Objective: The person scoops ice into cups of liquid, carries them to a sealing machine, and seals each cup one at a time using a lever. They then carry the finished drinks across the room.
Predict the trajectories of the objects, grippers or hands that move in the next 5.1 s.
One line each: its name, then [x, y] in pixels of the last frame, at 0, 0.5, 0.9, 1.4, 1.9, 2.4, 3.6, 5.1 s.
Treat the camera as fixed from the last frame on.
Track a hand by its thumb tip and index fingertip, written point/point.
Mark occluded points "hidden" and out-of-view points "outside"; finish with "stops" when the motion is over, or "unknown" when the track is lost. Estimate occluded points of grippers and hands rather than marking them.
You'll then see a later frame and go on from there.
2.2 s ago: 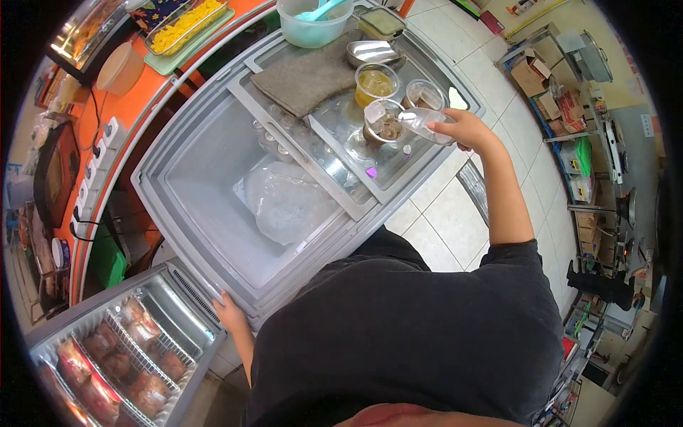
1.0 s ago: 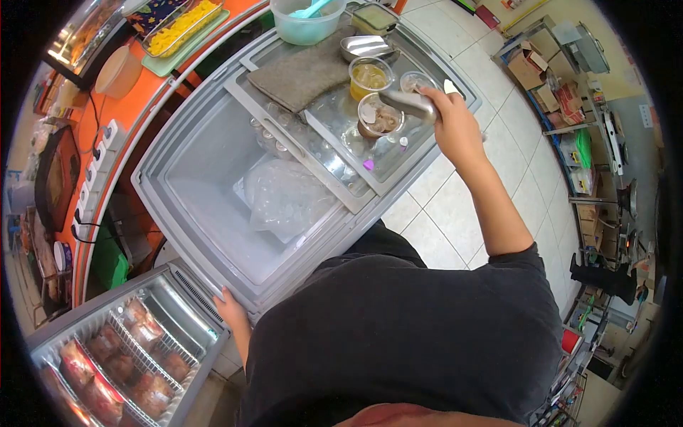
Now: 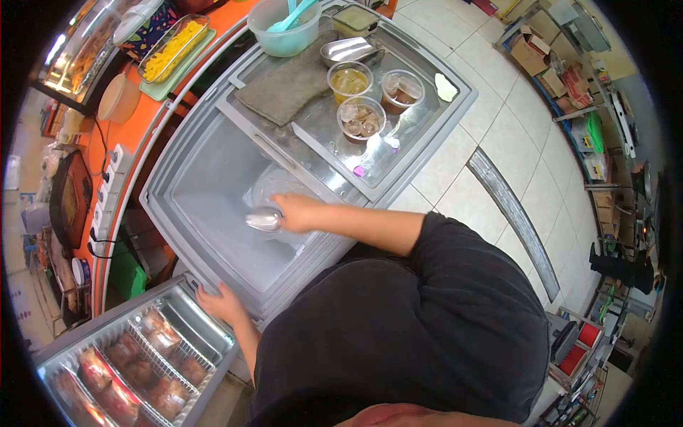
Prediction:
plastic cup of light brown iced drink: [361, 121] [361, 121] [361, 121] [361, 125] [360, 93] hidden hidden outside
plastic cup of dark brown iced tea: [401, 92] [401, 92] [401, 90] [389, 76] [386, 61] [561, 33] outside outside
plastic cup of yellow iced drink: [350, 82] [350, 82] [350, 82] [350, 82] [354, 70] [526, 14] outside outside
sliding glass freezer lid: [313, 137] [295, 173] [254, 200] [243, 186] [243, 186] [243, 186] hidden hidden
left hand: [217, 283]/[201, 284] [268, 145]/[250, 139] [199, 234]/[179, 226] [382, 149]/[346, 117] [371, 122]/[362, 81] unknown
right hand: [278, 221]/[270, 203] [421, 147]/[415, 140] [425, 109]/[416, 91] [414, 109]/[376, 84] [416, 88]/[377, 75] [565, 64]/[542, 28] outside outside

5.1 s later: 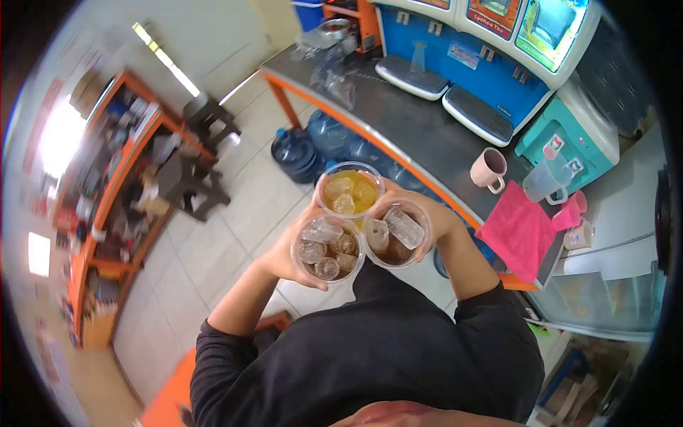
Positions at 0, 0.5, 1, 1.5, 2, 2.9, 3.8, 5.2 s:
plastic cup of light brown iced drink: [328, 249] [369, 103] [375, 100] [351, 73] [320, 7] [335, 30] stops
plastic cup of dark brown iced tea: [396, 233] [403, 102] [405, 107] stops
plastic cup of yellow iced drink: [351, 191] [391, 87] [401, 90] stops
left hand: [325, 292]/[339, 220] [356, 110]/[380, 93] [364, 104]/[389, 92] [344, 80]/[356, 59] [293, 21]/[302, 12] [325, 25]/[325, 27] [334, 18]/[332, 24] [319, 31]/[317, 34]
right hand: [417, 273]/[373, 216] [407, 117]/[395, 94] [405, 119]/[401, 99] [342, 65]/[366, 47] [308, 8]/outside [326, 30]/[340, 22] [316, 23]/[317, 23] [324, 52]/[330, 57]

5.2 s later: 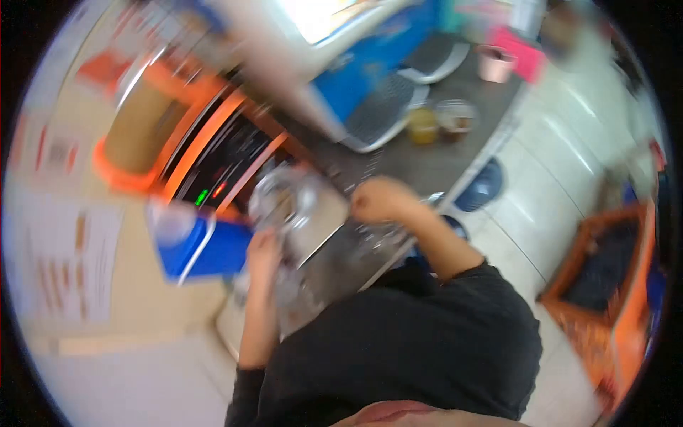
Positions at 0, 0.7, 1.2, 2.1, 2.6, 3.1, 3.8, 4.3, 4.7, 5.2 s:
metal cup sealer tray: [302, 213] [272, 186] [269, 182] [262, 188] [265, 188] hidden hidden hidden hidden [266, 189]
sealer lever with black grip: hidden hidden hidden [121, 18] [285, 102] [280, 97] [273, 95] [282, 100] [280, 96] [272, 95]
left hand: [272, 230]/[277, 235] [274, 227]/[281, 236] [262, 224]/[253, 223] [281, 181]/[282, 158] [284, 180]/[285, 158] [281, 186]/[277, 161] [277, 179]/[281, 156] [281, 177]/[284, 158] stops
right hand: [355, 216]/[359, 210] [298, 178]/[294, 183] [289, 176]/[285, 179] [130, 39]/[140, 21] [256, 121]/[275, 109] [254, 127]/[268, 111] [251, 109]/[271, 104] [259, 120]/[275, 106] [260, 122]/[276, 111] [249, 79]/[263, 77]

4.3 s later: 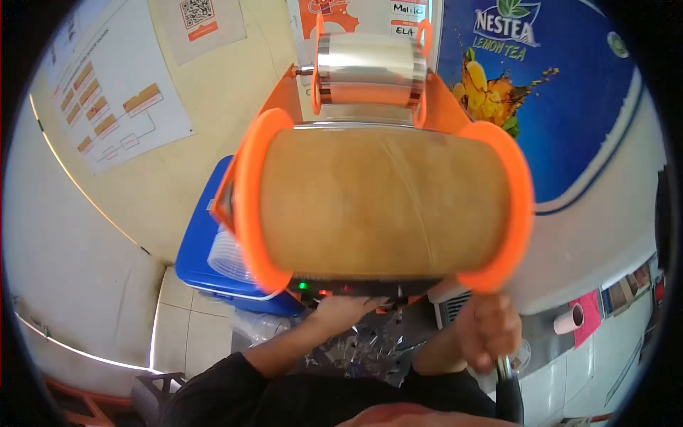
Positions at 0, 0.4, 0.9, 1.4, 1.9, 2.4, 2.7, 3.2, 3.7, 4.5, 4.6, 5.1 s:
plastic cup of light brown iced drink: hidden hidden hidden hidden hidden [354, 285] [354, 309] stops
metal cup sealer tray: hidden hidden [344, 297] [356, 292] [355, 291] [354, 312] [351, 334] stops
long twisted metal bar spoon: [424, 341] [424, 341] [424, 341] [424, 341] [424, 341] [431, 337] [409, 372] [390, 323] [418, 291] [440, 299] [443, 295] [431, 335]
clear plastic sealing film scrap: [357, 350] [357, 350] [357, 350] [357, 350] [357, 350] [357, 350] [356, 351] [351, 348] [350, 366] [373, 364] [370, 374] [367, 386]
left hand: [369, 304]/[388, 294] [369, 305]/[384, 292] [366, 304]/[389, 293] [369, 298]/[393, 286] [367, 299]/[391, 287] [367, 345]/[390, 332] [361, 373]/[387, 362] [331, 338]/[320, 339] [337, 376]/[334, 357] [358, 374]/[372, 361] [359, 374]/[373, 361] [383, 417]/[400, 408]
right hand: [471, 357]/[483, 340] [470, 358]/[478, 342] [507, 312]/[506, 305] [547, 202]/[538, 210] [525, 88]/[510, 71] [412, 353]/[410, 345] [408, 378]/[405, 375] [351, 331]/[357, 326] [342, 327]/[344, 322] [381, 335]/[377, 328] [386, 329]/[384, 323] [425, 340]/[425, 337]

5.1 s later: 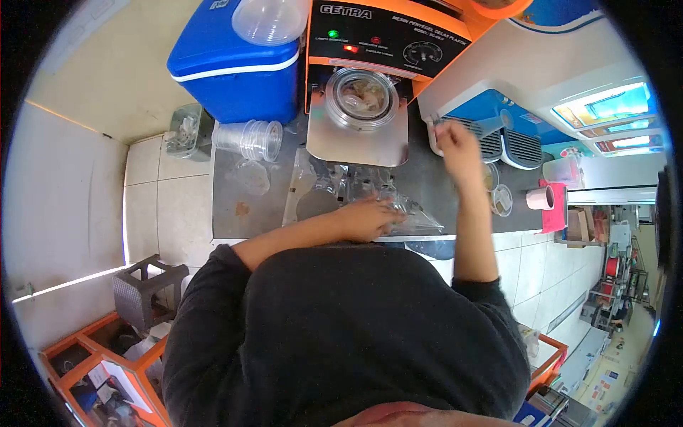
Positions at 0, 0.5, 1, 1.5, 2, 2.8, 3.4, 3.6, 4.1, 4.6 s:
metal cup sealer tray: [359, 127] [359, 127] [359, 127] [359, 127] [359, 127] [358, 100] [356, 104] [356, 98] [360, 83] [359, 85]
sealer lever with black grip: hidden hidden hidden hidden hidden hidden [538, 140] [536, 141] [583, 53] [533, 124]
long twisted metal bar spoon: [442, 126] [425, 154] stops
clear plastic sealing film scrap: [368, 192] [366, 161] stops
left hand: [387, 229]/[404, 217] [395, 109]/[402, 76] [431, 134]/[432, 125] [360, 211]/[363, 211] [338, 149]/[338, 140] [352, 79]/[350, 71] [359, 69]/[356, 61] [360, 100]/[356, 91] [349, 91]/[350, 85] [352, 90]/[347, 94]
right hand: [437, 129]/[434, 130] [372, 146]/[371, 124] [365, 157]/[363, 134] [349, 124]/[357, 107] [348, 148]/[356, 131] outside [528, 101]/[518, 108] [527, 103]/[520, 106] [564, 15]/[557, 30] [527, 81]/[521, 86]

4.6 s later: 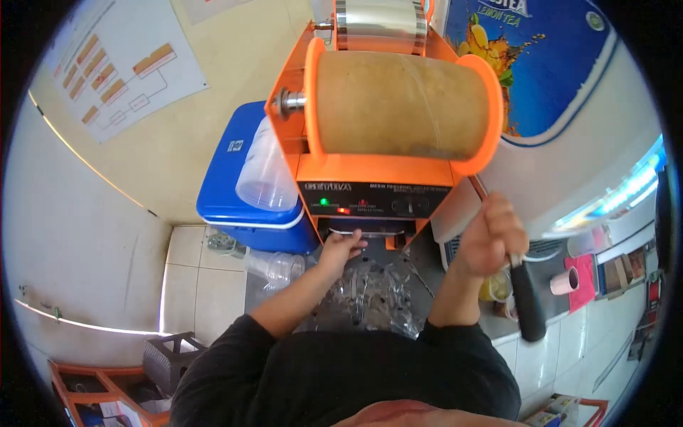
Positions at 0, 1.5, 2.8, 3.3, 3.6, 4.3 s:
plastic cup of light brown iced drink: hidden [384, 258] [550, 309] [544, 304] stops
plastic cup of dark brown iced tea: [505, 309] [505, 309] [505, 309] [514, 303] [524, 313] [361, 248]
metal cup sealer tray: [365, 227] [366, 281] stops
sealer lever with black grip: [516, 265] hidden [520, 89] [520, 89] hidden hidden
left hand: [360, 230]/[358, 232] [378, 286]/[376, 236] [387, 287]/[389, 265] [335, 281]/[338, 262] [300, 296]/[306, 276] [271, 303]/[273, 282]
right hand: [495, 245]/[495, 241] [384, 256]/[374, 240] [539, 309]/[553, 302] [514, 312]/[541, 294] [515, 322]/[545, 299] [353, 272]/[368, 227]

